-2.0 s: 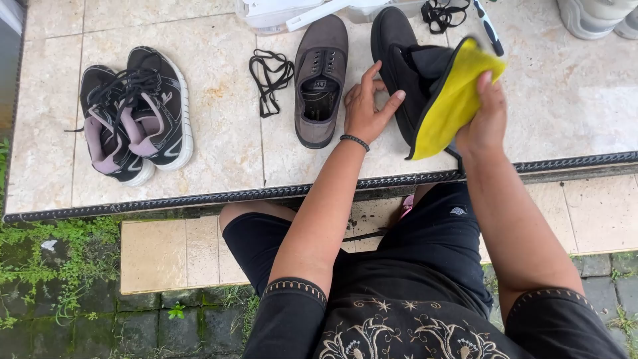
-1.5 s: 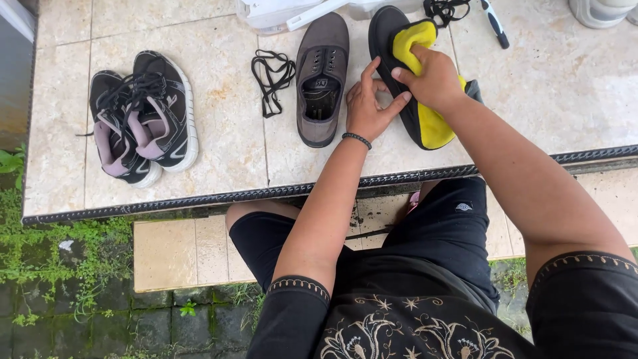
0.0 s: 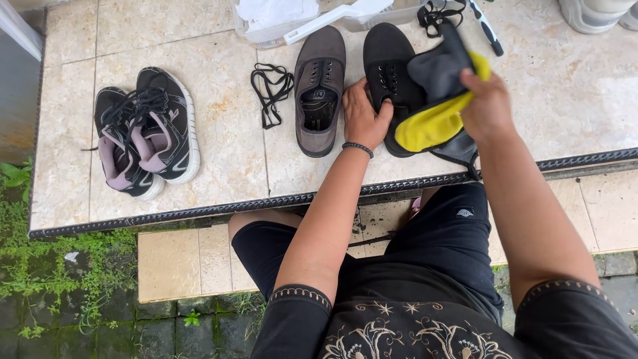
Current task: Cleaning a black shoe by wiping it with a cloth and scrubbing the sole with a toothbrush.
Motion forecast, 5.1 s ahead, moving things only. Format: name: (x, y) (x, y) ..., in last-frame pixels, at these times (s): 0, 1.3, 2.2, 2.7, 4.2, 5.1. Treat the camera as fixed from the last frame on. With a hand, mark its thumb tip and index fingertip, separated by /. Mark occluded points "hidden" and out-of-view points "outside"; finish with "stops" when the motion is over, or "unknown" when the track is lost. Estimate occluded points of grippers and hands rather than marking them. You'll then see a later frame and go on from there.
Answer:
black canvas shoe: (394, 85) (395, 88) (387, 90) (380, 83) (382, 89) (384, 91)
yellow and grey cloth: (445, 105) (443, 123) (420, 118) stops
white and black toothbrush: (484, 24) (484, 24) (484, 24) (484, 24) (381, 150) (375, 169)
left hand: (386, 102)/(367, 80) (426, 123)/(402, 99) (383, 131)/(368, 88) (402, 101)/(381, 58) (400, 61)/(368, 40) (398, 59)/(369, 37)
right hand: (465, 71)/(478, 71) (434, 121)/(442, 93) (402, 104)/(411, 77) (465, 61)/(479, 40) (398, 137)/(394, 127) (394, 155)/(391, 145)

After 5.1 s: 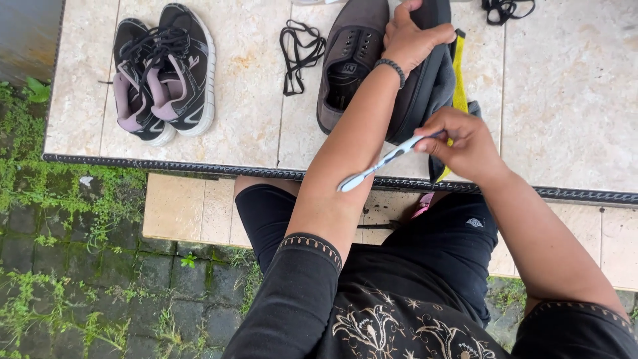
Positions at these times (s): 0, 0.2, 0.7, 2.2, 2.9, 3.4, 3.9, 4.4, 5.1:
black canvas shoe: (423, 72) (420, 65) (417, 60) stops
white and black toothbrush: (393, 157) (443, 90) (456, 75) (454, 27) (457, 24) (451, 75) (457, 74) outside outside
left hand: (448, 37)/(421, 6) (454, 33)/(420, 1) (426, 103)/(412, 45) (428, 128)/(406, 74) stops
right hand: (416, 145)/(416, 135) (467, 94)/(477, 88) (472, 104)/(479, 96) (481, 54)/(470, 32) (481, 50)/(470, 28) (476, 104)/(465, 81) (480, 108)/(473, 82) (485, 3)/outside outside

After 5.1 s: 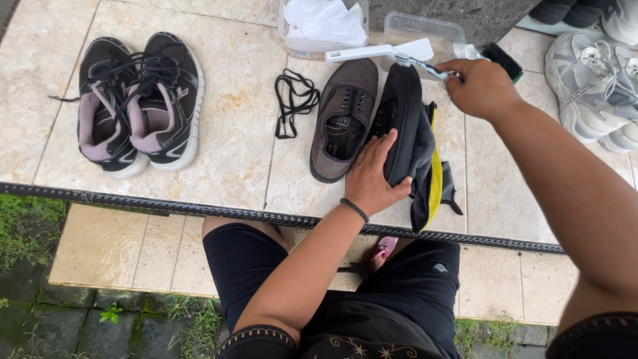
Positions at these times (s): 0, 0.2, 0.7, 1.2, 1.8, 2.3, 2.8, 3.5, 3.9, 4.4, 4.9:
white and black toothbrush: (428, 67) (426, 65) (432, 71) (436, 74) (433, 64) (427, 62) (421, 63) (423, 68) (436, 113) (428, 85) (436, 105)
right hand: (451, 78)/(437, 71) (450, 77)/(435, 70) (455, 81)/(441, 75) (461, 81)/(446, 75) (455, 66)/(440, 63) (447, 66)/(433, 64) (438, 69)/(426, 66) (443, 77)/(428, 71) (461, 140)/(446, 120) (445, 107)/(433, 89) (452, 135)/(445, 113)

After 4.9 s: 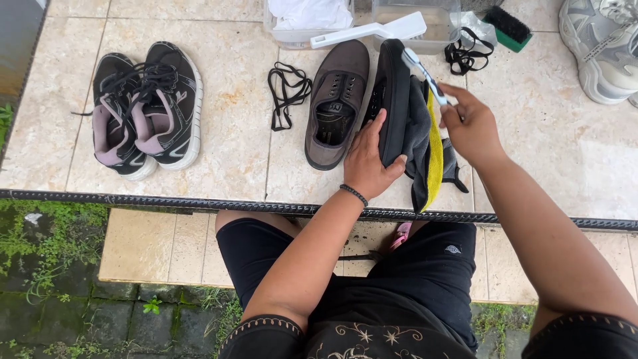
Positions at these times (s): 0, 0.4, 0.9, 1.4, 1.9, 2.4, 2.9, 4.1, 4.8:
white and black toothbrush: (429, 80) (423, 84) (417, 58) (429, 73) (427, 65) (418, 50) (425, 56) (415, 111) (408, 125)
right hand: (448, 109)/(440, 87) (441, 118)/(435, 95) (432, 80)/(425, 63) (447, 96)/(440, 77) (445, 88)/(437, 71) (434, 63)/(427, 52) (445, 74)/(435, 60) (424, 147)/(421, 121) (414, 160)/(415, 137)

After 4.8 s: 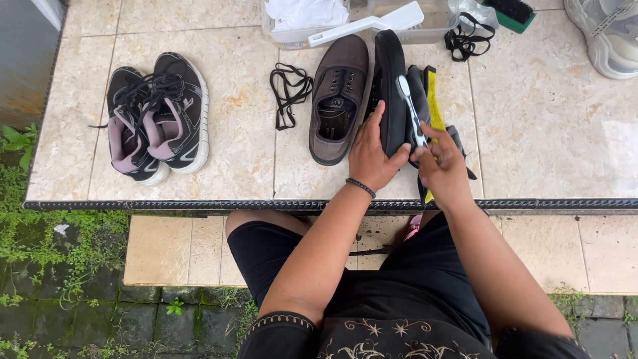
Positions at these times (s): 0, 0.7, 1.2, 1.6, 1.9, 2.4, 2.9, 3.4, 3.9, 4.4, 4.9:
white and black toothbrush: (413, 115) (417, 127) (413, 91) (415, 130) (409, 85) (417, 125) (415, 160) (412, 142) (413, 131) (412, 158) (408, 183)
left hand: (409, 147)/(382, 102) (407, 141)/(381, 102) (403, 141)/(382, 103) (405, 141)/(382, 103) (403, 140)/(382, 103) (400, 138)/(378, 104) (385, 134)/(380, 104) stops
right hand: (421, 150)/(420, 126) (424, 161)/(422, 138) (420, 122)/(420, 100) (423, 162)/(422, 139) (420, 117)/(418, 95) (427, 158)/(425, 135) (423, 193)/(424, 168) (419, 176)/(419, 151) (422, 164)/(422, 140) (421, 189)/(419, 165) (414, 214)/(413, 189)

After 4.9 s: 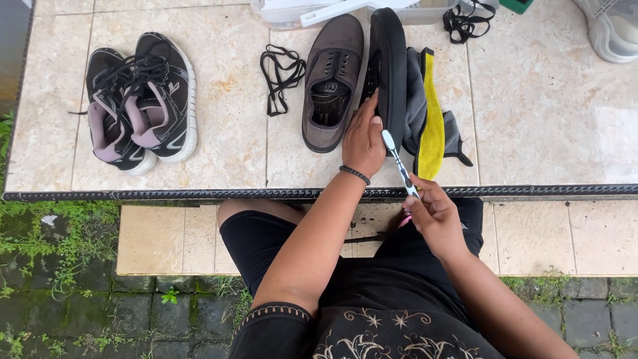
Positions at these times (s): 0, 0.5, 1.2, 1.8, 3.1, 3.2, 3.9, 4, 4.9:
black canvas shoe: (387, 81) (386, 82) (387, 83) (388, 82) (389, 79) (388, 79) (376, 74) stops
yellow and grey cloth: (431, 118) (431, 118) (431, 118) (431, 118) (432, 75) (424, 62) (403, 83) (402, 83) (393, 84)
white and black toothbrush: (403, 170) (407, 142) (411, 146) (414, 130) outside outside outside outside outside
left hand: (375, 119)/(376, 94) (376, 118)/(377, 94) (377, 117)/(377, 96) (380, 118)/(380, 98) (391, 121)/(383, 99) (391, 121)/(383, 98) (396, 123)/(383, 99) (397, 123)/(384, 99) (404, 136)/(382, 100)
right hand: (409, 201)/(409, 176) (415, 176)/(414, 151) (420, 179)/(419, 154) (421, 165)/(421, 142) (446, 6)/(457, 23) outside (373, 18)/(374, 16) (377, 13)/(391, 23) (370, 25)/(380, 25)

